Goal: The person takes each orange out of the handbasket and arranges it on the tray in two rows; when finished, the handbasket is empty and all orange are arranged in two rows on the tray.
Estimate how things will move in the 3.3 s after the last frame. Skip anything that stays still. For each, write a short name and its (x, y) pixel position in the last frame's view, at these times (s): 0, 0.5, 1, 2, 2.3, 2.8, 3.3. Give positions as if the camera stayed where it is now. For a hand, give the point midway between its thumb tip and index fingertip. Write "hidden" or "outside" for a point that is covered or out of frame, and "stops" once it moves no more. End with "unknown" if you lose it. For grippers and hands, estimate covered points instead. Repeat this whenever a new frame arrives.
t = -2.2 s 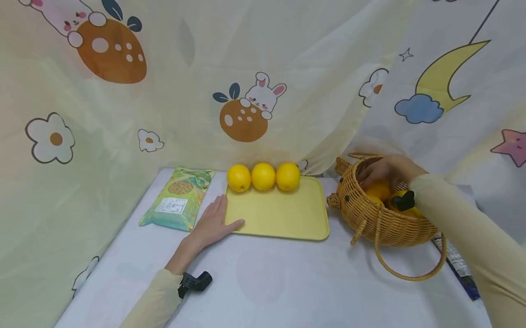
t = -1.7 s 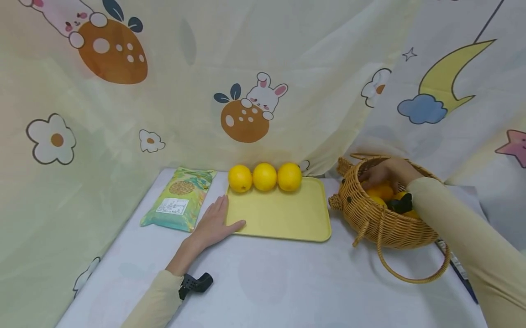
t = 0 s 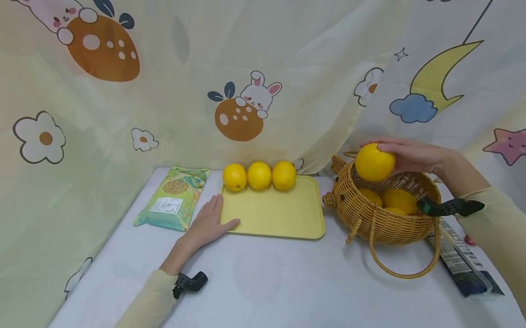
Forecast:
darker orange: (375, 162) (363, 157) (347, 155) (313, 165) (310, 172) (308, 180) (309, 179)
right hand: (371, 147) (361, 140) (345, 143) (306, 155) (303, 162) (305, 167) unknown

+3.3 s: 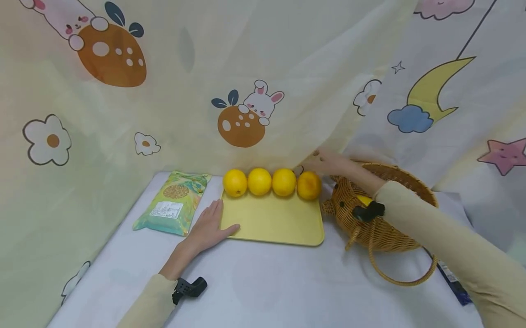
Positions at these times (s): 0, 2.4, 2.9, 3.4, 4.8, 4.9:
yellow orange: (365, 202) hidden hidden (369, 197) (335, 161) (330, 162)

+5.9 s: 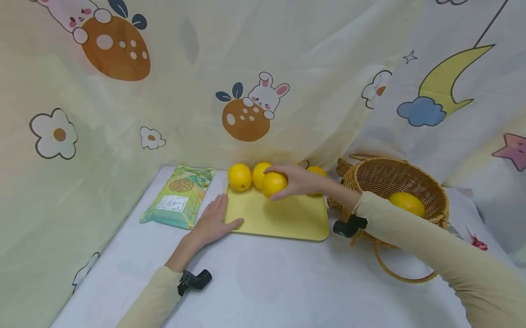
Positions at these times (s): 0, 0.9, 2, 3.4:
yellow orange: (275, 185) (245, 202) (233, 194) (233, 195)
right hand: (269, 187) (244, 202) (233, 193) (369, 196)

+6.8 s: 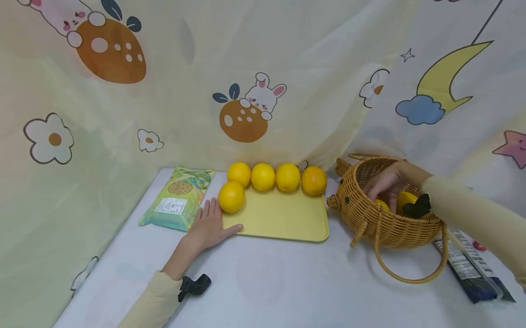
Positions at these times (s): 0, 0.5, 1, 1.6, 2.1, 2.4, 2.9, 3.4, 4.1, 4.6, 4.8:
yellow orange: (381, 206) (390, 176) (400, 141) (359, 158) (304, 166) (279, 173) (259, 181) (257, 196) stops

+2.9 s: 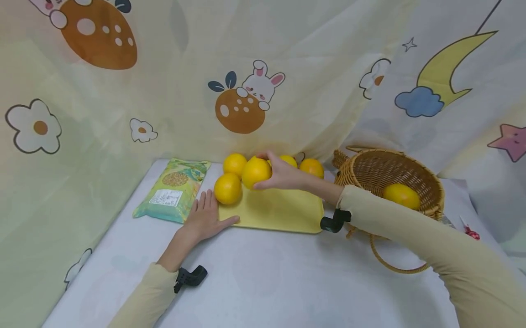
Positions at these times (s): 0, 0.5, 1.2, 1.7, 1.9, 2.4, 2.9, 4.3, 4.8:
yellow orange: (256, 174) (254, 189) stops
right hand: (256, 172) (254, 188) (251, 191) (250, 191) (254, 190) (316, 211) (360, 213) (382, 185) (381, 192)

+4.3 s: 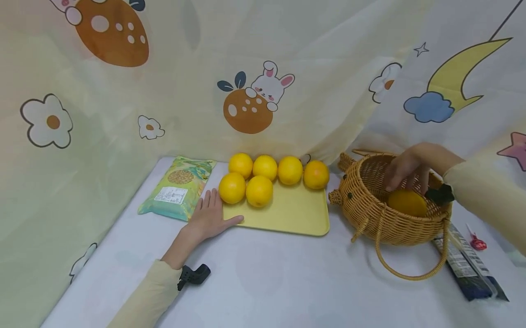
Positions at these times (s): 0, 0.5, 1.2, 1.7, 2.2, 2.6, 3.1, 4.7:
right hand: (388, 189) (387, 196) (389, 203) stops

